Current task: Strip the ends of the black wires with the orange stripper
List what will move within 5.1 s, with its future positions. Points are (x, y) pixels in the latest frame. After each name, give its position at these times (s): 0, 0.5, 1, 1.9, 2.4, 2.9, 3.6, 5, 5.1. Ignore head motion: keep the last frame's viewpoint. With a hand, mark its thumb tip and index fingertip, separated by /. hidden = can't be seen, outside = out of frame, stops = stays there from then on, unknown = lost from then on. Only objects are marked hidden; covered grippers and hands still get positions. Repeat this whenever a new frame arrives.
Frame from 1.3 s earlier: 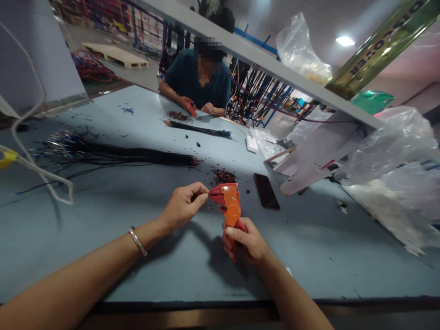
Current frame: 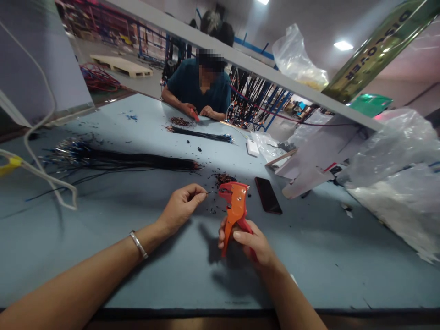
orange and red wire stripper: (236, 210) (231, 214) (232, 215) (232, 216) (244, 208) (230, 212) (219, 213) stops
short thin black wire: (207, 193) (211, 197) (210, 196) (209, 198) (207, 191) (209, 194) (197, 208) stops
left hand: (207, 194)/(206, 198) (210, 196)/(210, 201) (210, 196)/(209, 202) (209, 197)/(209, 203) (207, 193)/(206, 199) (211, 196)/(210, 201) (219, 209)/(219, 209) (219, 214)/(222, 211) (219, 213)/(222, 211)
right hand: (235, 234)/(225, 229) (228, 240)/(219, 232) (226, 239)/(222, 239) (225, 235)/(227, 243) (234, 224)/(233, 230) (227, 227)/(227, 214) (224, 223)/(222, 206) (225, 223)/(225, 214) (225, 224)/(224, 213)

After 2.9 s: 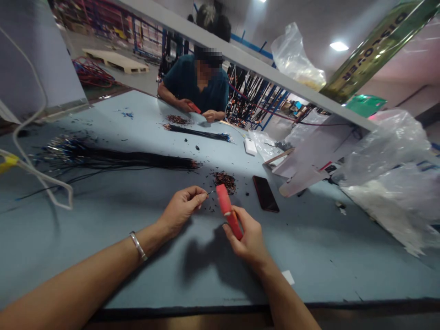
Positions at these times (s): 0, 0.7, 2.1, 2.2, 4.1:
orange and red wire stripper: (228, 211) (218, 212) (219, 213) (219, 213) (234, 207)
short thin black wire: (208, 193) (196, 207) (198, 210) (198, 210) (207, 194)
left hand: (210, 196)/(209, 200) (218, 208)/(218, 208) (218, 213)/(221, 210) (218, 212)/(220, 210) (207, 197)/(209, 198)

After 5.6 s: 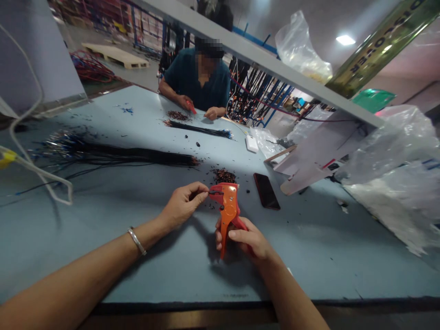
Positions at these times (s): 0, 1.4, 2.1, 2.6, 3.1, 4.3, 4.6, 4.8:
orange and red wire stripper: (230, 210) (231, 210) (246, 200) (231, 208) (218, 212) stops
short thin black wire: (209, 192) (208, 192) (199, 183) (207, 189) (196, 203) stops
left hand: (209, 193)/(209, 197) (208, 192)/(208, 197) (198, 184)/(199, 187) (207, 190)/(205, 194) (218, 204)/(214, 205) (219, 212)/(221, 210) stops
right hand: (228, 234)/(219, 228) (224, 227)/(229, 236) (240, 214)/(234, 215) (225, 232)/(222, 229) (223, 223)/(221, 205) (222, 221)/(222, 206) (223, 221)/(223, 209) (224, 222)/(223, 213)

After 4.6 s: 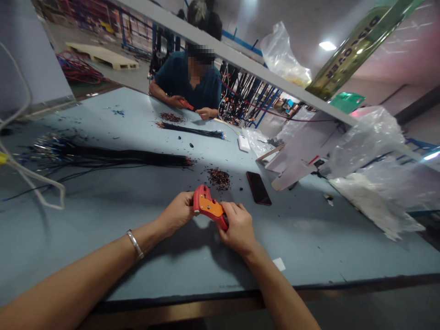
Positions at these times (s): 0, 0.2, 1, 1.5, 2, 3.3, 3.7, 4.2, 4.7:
orange and red wire stripper: (213, 209) (213, 210) (214, 207) (233, 192) (226, 208) (226, 189) (203, 188) (225, 220) (227, 183)
short thin black wire: (192, 204) (191, 204) (195, 202) (193, 187) (182, 175) hidden hidden hidden hidden
left hand: (212, 209)/(215, 208) (212, 210)/(215, 208) (213, 202)/(207, 212) (194, 188)/(194, 191) (182, 177)/(182, 178) (185, 178)/(185, 179) (173, 173)/(174, 174) (178, 175)/(179, 176) (178, 176)/(179, 178)
right hand: (218, 219)/(217, 207) (219, 219)/(218, 210) (220, 218)/(219, 218) (230, 204)/(221, 201) (228, 227)/(225, 211) (235, 194)/(225, 184) (216, 190)/(205, 185) (239, 215)/(224, 209) (237, 179)/(229, 179)

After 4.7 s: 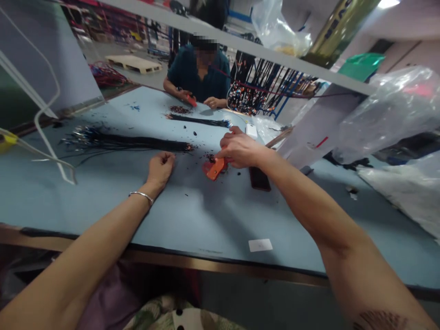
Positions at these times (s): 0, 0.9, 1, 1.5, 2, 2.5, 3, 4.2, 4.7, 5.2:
orange and red wire stripper: (219, 165) (225, 175) (223, 168) (201, 174) (208, 171) (202, 178) (203, 178) (202, 181) stops
short thin black wire: hidden (179, 157) (178, 157) (177, 158) (185, 162) (186, 164) stops
left hand: (174, 158)/(175, 159) (178, 158)/(180, 160) (178, 157)/(179, 158) (175, 158)/(179, 161) (183, 163)/(185, 164) (184, 163)/(185, 168) (187, 167)/(189, 168) (184, 163)/(188, 157) (182, 162)/(186, 152) (186, 164)/(188, 166)
right hand: (228, 161)/(220, 161) (234, 167)/(224, 169) (234, 162)/(224, 162) (208, 184)/(196, 180) (206, 200)/(201, 176) (205, 204)/(194, 184) (205, 204)/(195, 185) (201, 207)/(194, 189) (201, 210)/(193, 193) (201, 211)/(193, 193)

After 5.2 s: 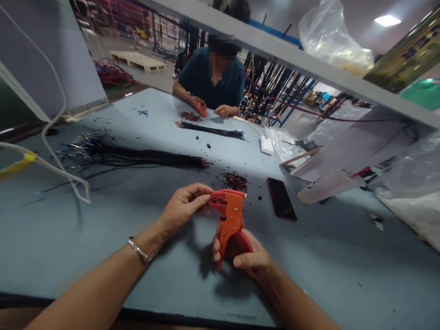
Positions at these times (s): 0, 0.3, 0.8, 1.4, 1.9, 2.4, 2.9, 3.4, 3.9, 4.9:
orange and red wire stripper: (232, 222) (237, 214) (236, 212) (243, 219) (235, 221) (235, 221) (235, 222) (234, 222) (234, 222) (236, 225)
right hand: (237, 267)/(219, 233) (239, 252)/(226, 223) (239, 250)/(225, 224) (247, 252)/(228, 231) (237, 254)/(223, 232) (236, 256)/(223, 232) (235, 256)/(222, 232) (234, 255)/(223, 232) (235, 256)/(223, 232) (232, 253)/(226, 245)

